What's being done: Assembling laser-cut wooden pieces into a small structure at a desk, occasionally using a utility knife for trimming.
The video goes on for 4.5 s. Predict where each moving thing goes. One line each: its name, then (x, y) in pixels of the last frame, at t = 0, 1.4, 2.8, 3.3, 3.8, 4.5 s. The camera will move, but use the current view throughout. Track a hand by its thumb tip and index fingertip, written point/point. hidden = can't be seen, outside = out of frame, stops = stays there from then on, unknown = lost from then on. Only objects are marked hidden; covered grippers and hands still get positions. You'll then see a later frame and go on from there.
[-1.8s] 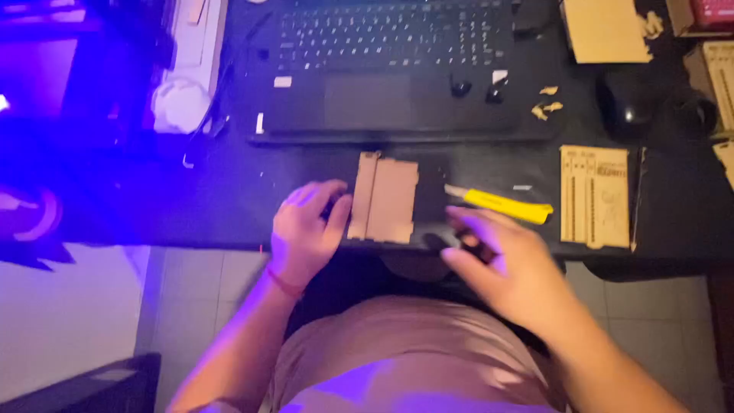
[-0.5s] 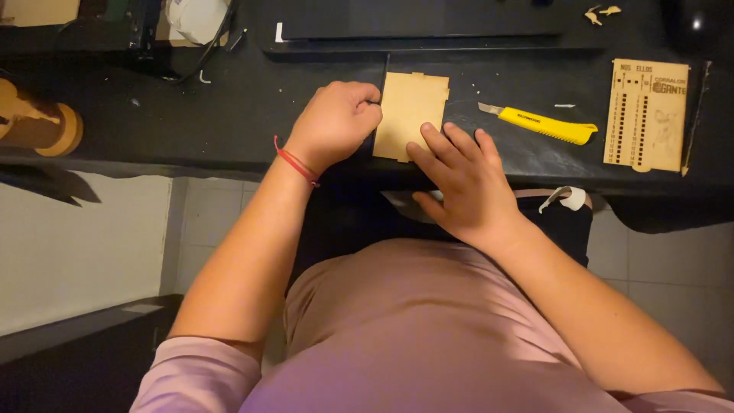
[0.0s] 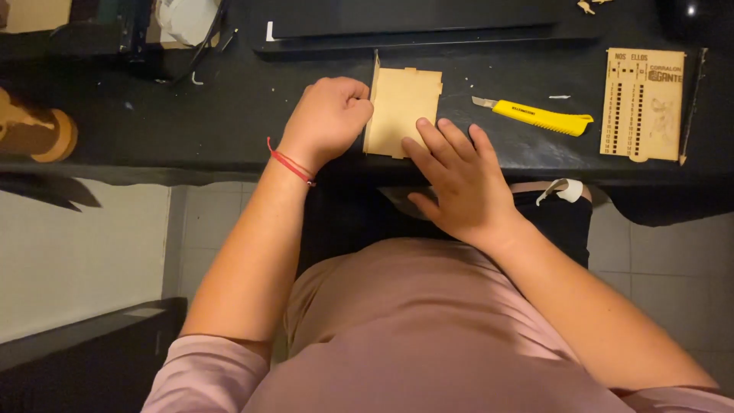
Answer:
narrow wooden side panel with ring tab: hidden outside (429, 204) (448, 112) (414, 187) (422, 195)
left hand: (358, 106)/(368, 111) (319, 113)/(326, 104) (444, 200)/(454, 194) (348, 110)/(352, 103) (448, 173)/(449, 168) (446, 217)/(470, 215)
right hand: (413, 199)/(404, 138) outside (443, 229)/(454, 221) (475, 132)/(473, 116) (459, 170)/(463, 154) (496, 170)/(520, 163)

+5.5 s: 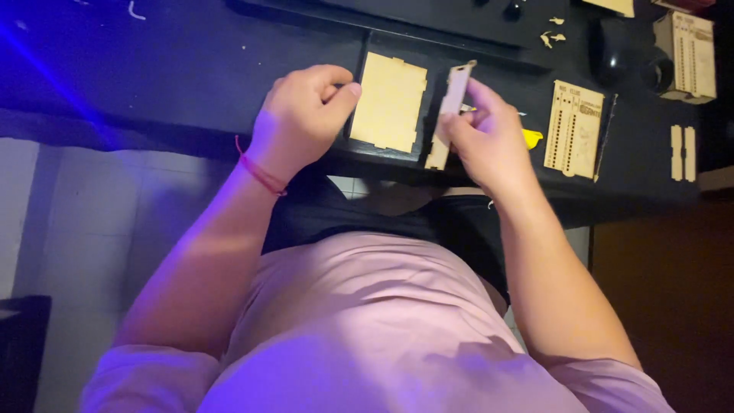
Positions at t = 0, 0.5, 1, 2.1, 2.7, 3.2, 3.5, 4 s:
narrow wooden side panel with ring tab: (359, 83) (366, 77) (365, 74) (364, 56) (369, 56) (367, 42) (373, 56) (370, 56)
narrow wooden side panel with ring tab: (448, 116) (426, 108) (425, 105) (422, 95) (428, 96) (430, 100) stops
left hand: (353, 88)/(345, 105) (372, 93)/(356, 82) (366, 91)/(359, 94) (374, 94)/(354, 88) (381, 100)/(359, 80) (381, 108)/(364, 45) (385, 138)/(383, 62) (371, 114)/(365, 95)
right hand: (447, 120)/(446, 80) (428, 105)/(414, 79) (423, 103)/(414, 77) (414, 90)/(417, 66) (422, 96)/(428, 63) (425, 100)/(432, 68) (424, 101)/(434, 69) (422, 104)/(436, 73)

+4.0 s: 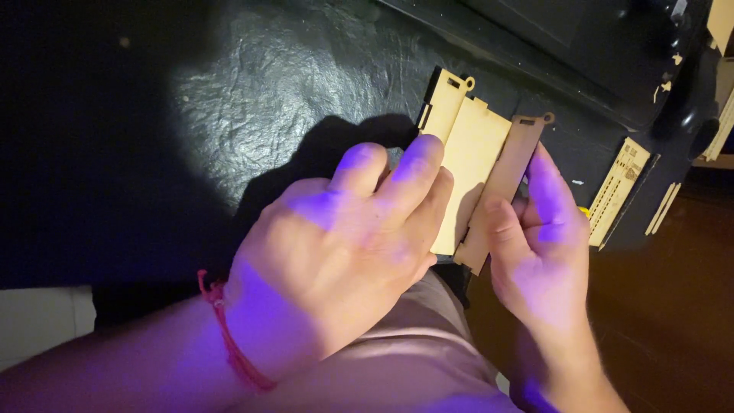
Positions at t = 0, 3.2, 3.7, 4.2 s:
narrow wooden side panel with ring tab: (440, 117) (439, 144) (440, 139) (455, 178)
left hand: (417, 227)/(419, 203) (410, 228)/(431, 213) (409, 233)/(433, 209) (457, 311)/(464, 227)

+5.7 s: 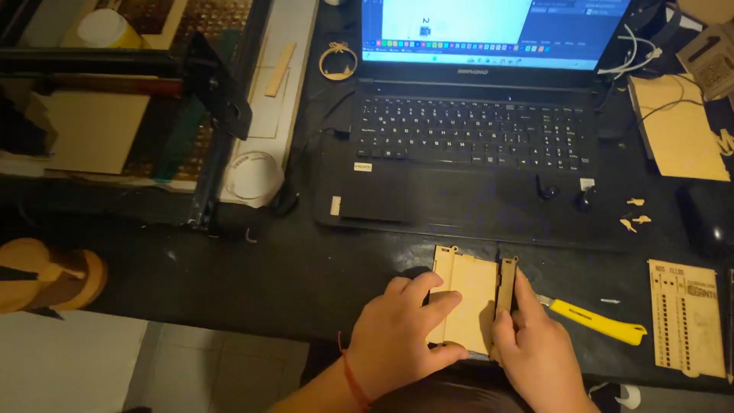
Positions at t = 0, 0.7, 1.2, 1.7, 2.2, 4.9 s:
narrow wooden side panel with ring tab: (440, 291) (444, 278) (442, 271) (441, 281) (442, 286) hidden
left hand: (465, 357)/(456, 301) (461, 347)/(453, 295) (460, 347)/(454, 292) (464, 350)/(459, 296) (466, 353)/(459, 299) (410, 317)/(409, 316)
right hand: (503, 317)/(510, 266) (506, 307)/(500, 259) (499, 302)/(504, 256) (495, 298)/(501, 261) (485, 313)/(506, 261) (369, 218)/(365, 174)

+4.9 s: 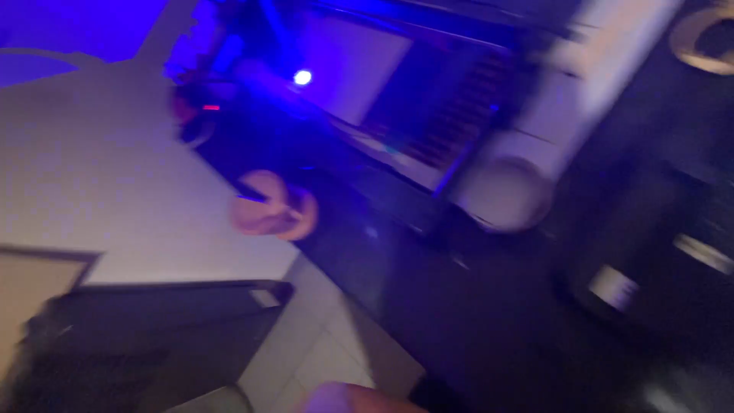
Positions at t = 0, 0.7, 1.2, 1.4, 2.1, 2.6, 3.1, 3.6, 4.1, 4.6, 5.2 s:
left hand: outside/(577, 406) outside outside outside outside outside outside outside outside outside outside
right hand: (651, 342)/(675, 266) outside outside outside outside outside outside outside outside outside outside

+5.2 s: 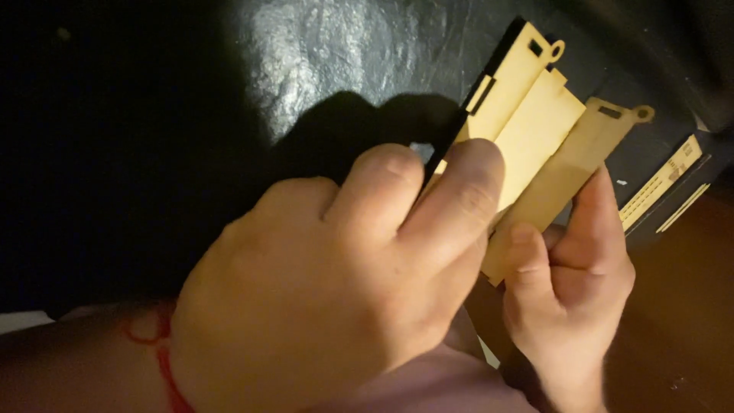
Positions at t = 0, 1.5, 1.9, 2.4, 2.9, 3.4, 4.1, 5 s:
narrow wooden side panel with ring tab: (505, 98) (460, 215) stops
narrow wooden side panel with ring tab: (559, 186) outside outside outside outside outside outside outside
yellow utility knife: hidden (611, 185) (628, 393) outside outside hidden hidden hidden
left hand: (438, 213)/(475, 158) outside outside outside outside outside outside outside
right hand: (526, 218)/(565, 143) (597, 198)/(624, 178) outside/(644, 408) outside outside outside outside outside

